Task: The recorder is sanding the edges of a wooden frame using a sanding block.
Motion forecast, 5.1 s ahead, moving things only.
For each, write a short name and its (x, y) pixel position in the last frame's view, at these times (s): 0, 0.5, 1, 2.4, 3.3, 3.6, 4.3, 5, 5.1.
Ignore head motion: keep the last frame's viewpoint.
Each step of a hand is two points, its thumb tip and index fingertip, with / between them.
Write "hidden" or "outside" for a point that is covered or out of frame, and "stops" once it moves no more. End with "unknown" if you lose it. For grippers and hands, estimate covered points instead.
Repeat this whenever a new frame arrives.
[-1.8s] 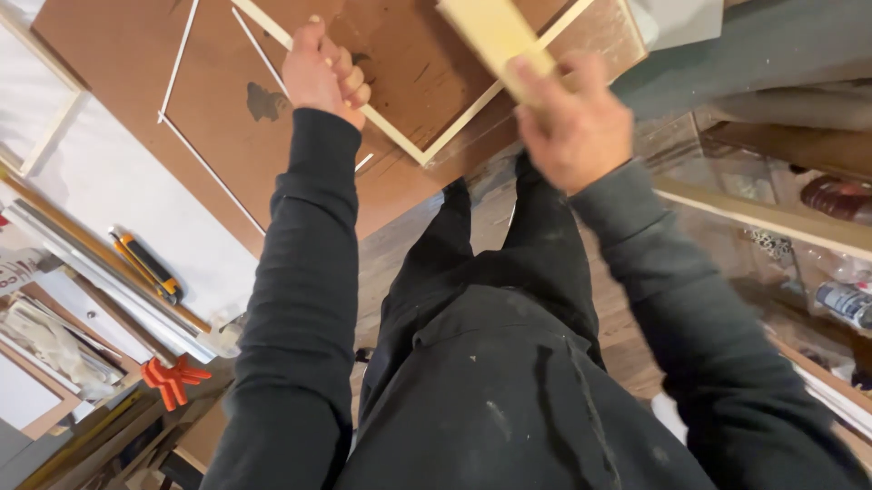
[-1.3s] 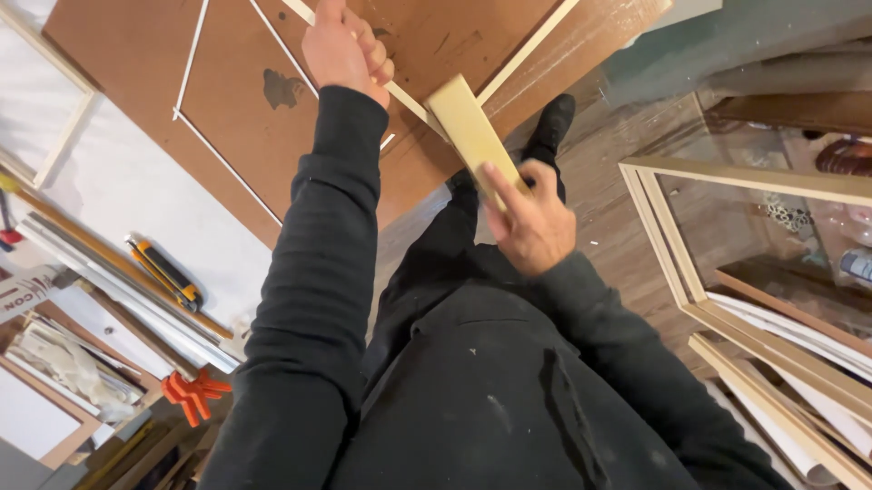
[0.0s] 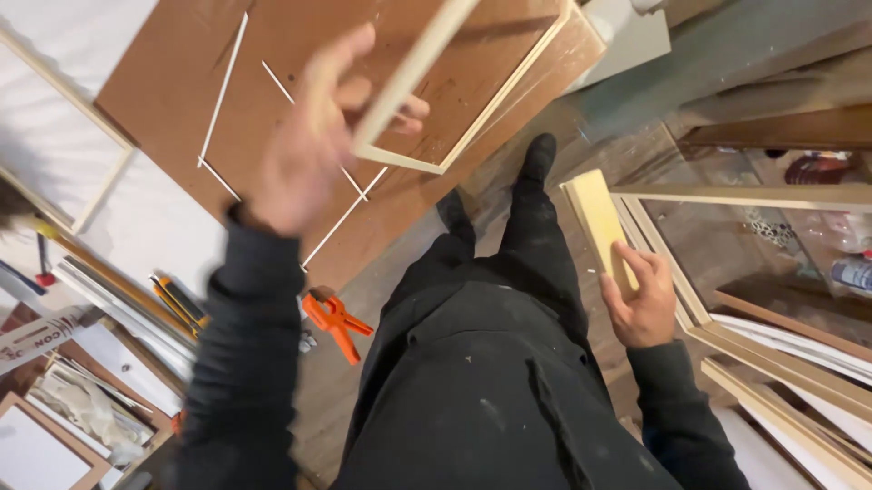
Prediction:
light wooden frame: (461, 79) (486, 96) (503, 107) (499, 128) (493, 113) (493, 113) (442, 98) stops
yellow sanding block: (602, 229) (605, 217) (561, 101) (475, 119) (464, 141) (510, 82) (525, 130) (492, 120) (474, 156)
right hand: (603, 274)/(618, 242) (610, 262)/(630, 228) (572, 160)/(583, 122) (511, 173)/(507, 144) (505, 179)/(501, 150) (528, 134)/(529, 101) (545, 176)/(544, 149) (508, 173)/(512, 141) (495, 215)/(498, 182)

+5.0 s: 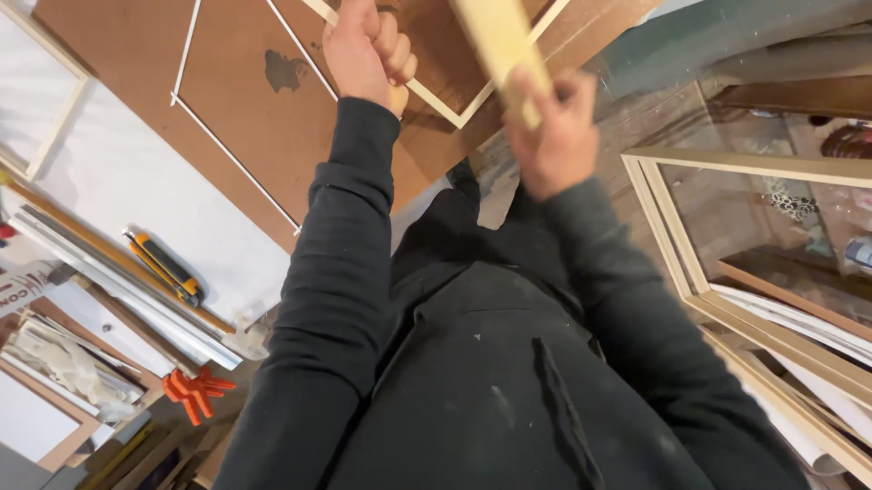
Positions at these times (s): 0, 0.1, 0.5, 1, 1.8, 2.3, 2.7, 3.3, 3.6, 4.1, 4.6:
light wooden frame: (443, 24) (442, 24) (441, 24) (565, 69) (561, 55) (545, 31) (526, 37) outside outside outside (517, 26)
yellow sanding block: (503, 48) (480, 91) (514, 58) (608, 19) (577, 41) (601, 15) (510, 97) outside (667, 24) (538, 67) (556, 52)
left hand: outside/(358, 40) outside/(355, 39) outside/(369, 45) (498, 99)/(475, 128) (495, 104)/(474, 126) (481, 97)/(468, 121) (479, 101)/(472, 121) (396, 29)/(395, 70) (406, 13)/(391, 63) (424, 35)/(424, 63) (455, 79)/(461, 78)
right hand: (518, 115)/(526, 73) (500, 162)/(506, 123) (538, 126)/(540, 88) (598, 91)/(602, 50) (594, 113)/(594, 71) (607, 88)/(619, 46) (548, 143)/(543, 103) (601, 64)/(595, 15) (709, 76)/(695, 32) (588, 115)/(573, 73) (577, 108)/(576, 66)

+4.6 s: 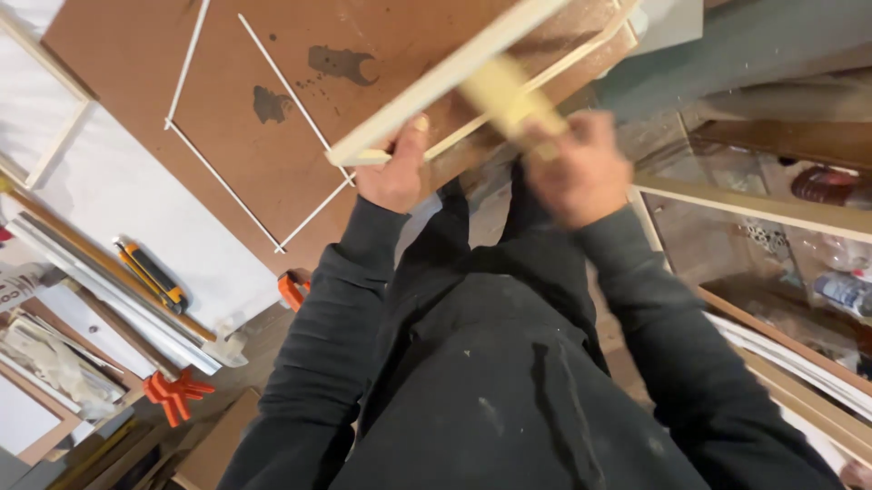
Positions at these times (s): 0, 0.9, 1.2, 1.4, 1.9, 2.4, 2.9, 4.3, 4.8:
light wooden frame: (477, 79) (481, 118) (473, 121) (454, 98) (426, 57) (483, 97) (488, 95) hidden (441, 58)
yellow sanding block: (515, 102) (540, 89) (422, 112) (457, 174) (460, 125) (470, 122) (545, 47) (588, 227) (558, 222)
left hand: (418, 123)/(426, 122) (437, 138)/(422, 157) (432, 143)/(420, 158) (412, 119)/(418, 132) (355, 35)/(356, 67) (437, 139)/(430, 148) (440, 142)/(424, 156) (413, 59)/(385, 93) (376, 137)/(384, 168)
right hand: (535, 153)/(531, 117) (534, 143)/(534, 116) (450, 182)/(454, 152) (464, 231)/(465, 198) (490, 173)/(490, 149) (509, 165)/(505, 136) (548, 119)/(551, 92) (590, 277)/(604, 251) (568, 273)/(580, 244)

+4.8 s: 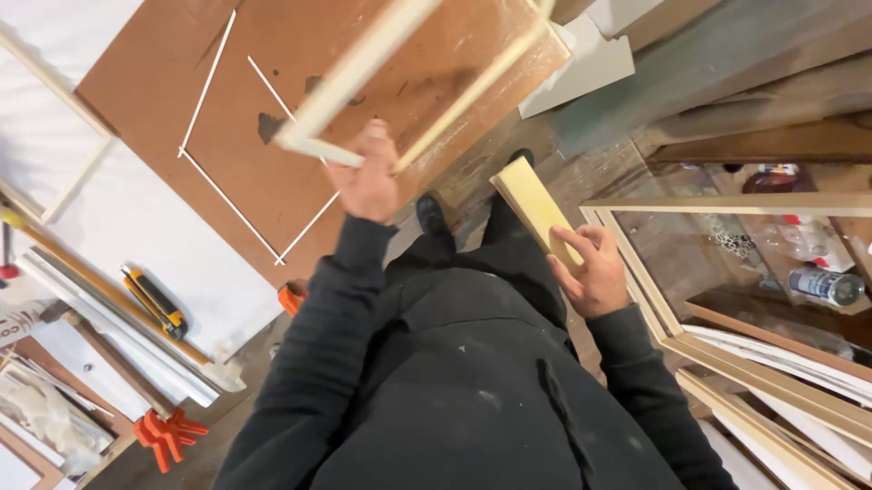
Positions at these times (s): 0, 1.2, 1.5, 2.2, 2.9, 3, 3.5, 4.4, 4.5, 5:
light wooden frame: (422, 68) (447, 104) (454, 98) (445, 103) (458, 97) (453, 98) (409, 89) (397, 96) (397, 94) (405, 104)
yellow sanding block: (540, 212) (474, 108) (441, 140) (457, 80) (532, 103) (533, 69) (505, 81) (507, 94) (478, 99) (430, 180)
left hand: (371, 139)/(379, 168) (415, 148)/(416, 161) (413, 147)/(418, 154) (416, 140)/(420, 152) (416, 144)/(421, 154) (415, 147)/(419, 159) (381, 110)/(394, 126) (327, 68)/(329, 110) stops
right hand: (554, 259)/(562, 230) (506, 160)/(498, 131) (479, 179)/(474, 147) (472, 140)/(475, 114) (539, 145)/(540, 118) (531, 115)/(534, 87) (502, 131)/(503, 101) (509, 131)/(512, 103) (477, 137)/(480, 109) (446, 236)/(443, 204)

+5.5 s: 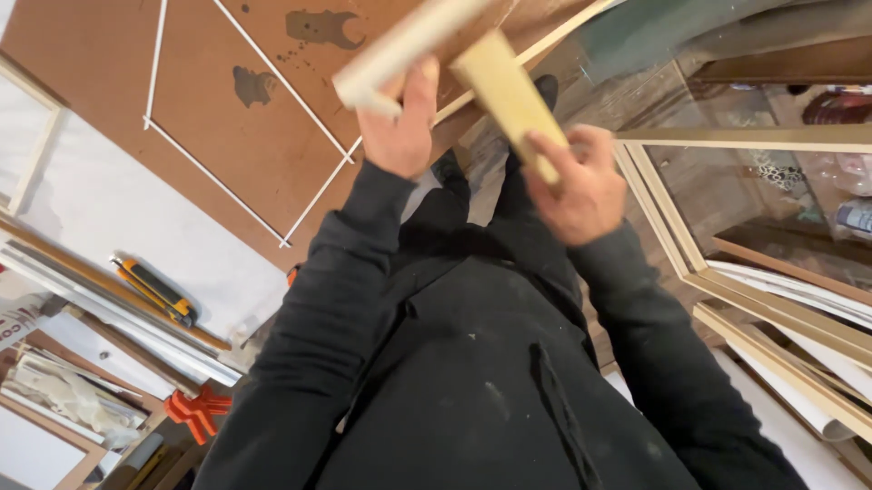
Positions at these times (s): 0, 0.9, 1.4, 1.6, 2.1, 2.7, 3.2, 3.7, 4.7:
light wooden frame: (463, 48) (579, 56) (531, 61) (552, 55) (553, 71) (530, 72) (527, 68) (530, 71) (577, 43)
yellow sanding block: (515, 106) (481, 82) outside outside outside outside outside outside outside
left hand: (412, 65)/(423, 77) (464, 97)/(457, 126) (460, 116)/(447, 119) (463, 175)/(443, 164) (508, 62)/(507, 51) (512, 64)/(511, 53) (510, 63)/(508, 56) (508, 63)/(510, 57) (462, 162)/(430, 144)
right hand: (536, 170)/(542, 132) (528, 132)/(527, 99) (561, 70)/(570, 32) (561, 71)/(567, 21) (558, 80)/(568, 28) (584, 72)/(590, 34) (571, 62)/(579, 15) (592, 57)/(599, 3) (576, 36)/outside

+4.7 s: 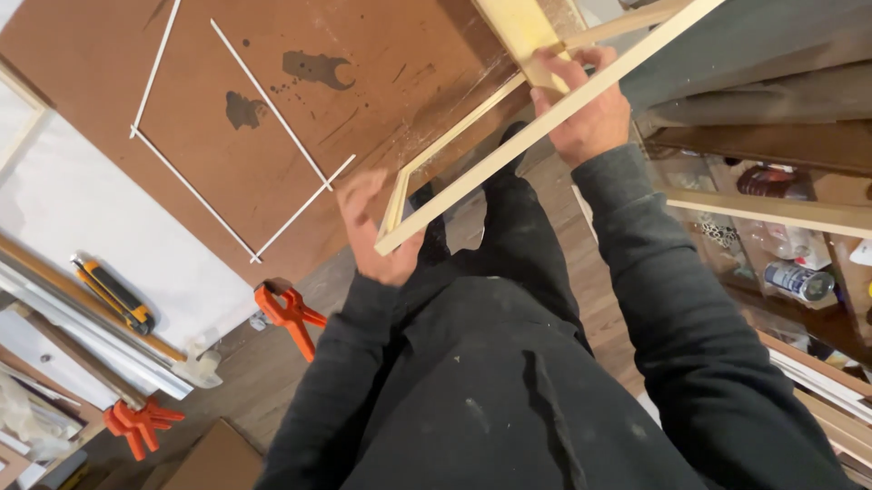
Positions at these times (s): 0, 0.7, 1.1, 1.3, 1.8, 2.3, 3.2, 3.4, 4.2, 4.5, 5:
light wooden frame: (531, 112) (512, 109) (410, 58) (389, 35) (390, 33) (393, 34) (395, 42) (416, 73) (480, 105) (446, 92) hidden
yellow sanding block: (526, 34) (510, 53) (506, 44) (426, 106) (476, 89) (541, 60) (490, 97) (516, 75) (516, 48) (436, 129) (517, 204)
left hand: (422, 205)/(394, 185) (412, 180)/(410, 191) (349, 117)/(358, 128) (327, 91)/(340, 98) (318, 80)/(338, 85) (320, 80)/(340, 82) (329, 103)/(345, 106) (358, 149)/(364, 151) (396, 189)/(388, 180) (392, 192)/(362, 158) unknown
right hand: (538, 98)/(547, 56) (505, 129)/(510, 101) (510, 116)/(512, 82) (473, 157)/(463, 124) (513, 145)/(502, 110) (571, 120)/(562, 78) (515, 162)/(514, 124) (519, 160)/(515, 122) (496, 130)/(508, 106) (462, 203)/(463, 166) (525, 256)/(539, 225)

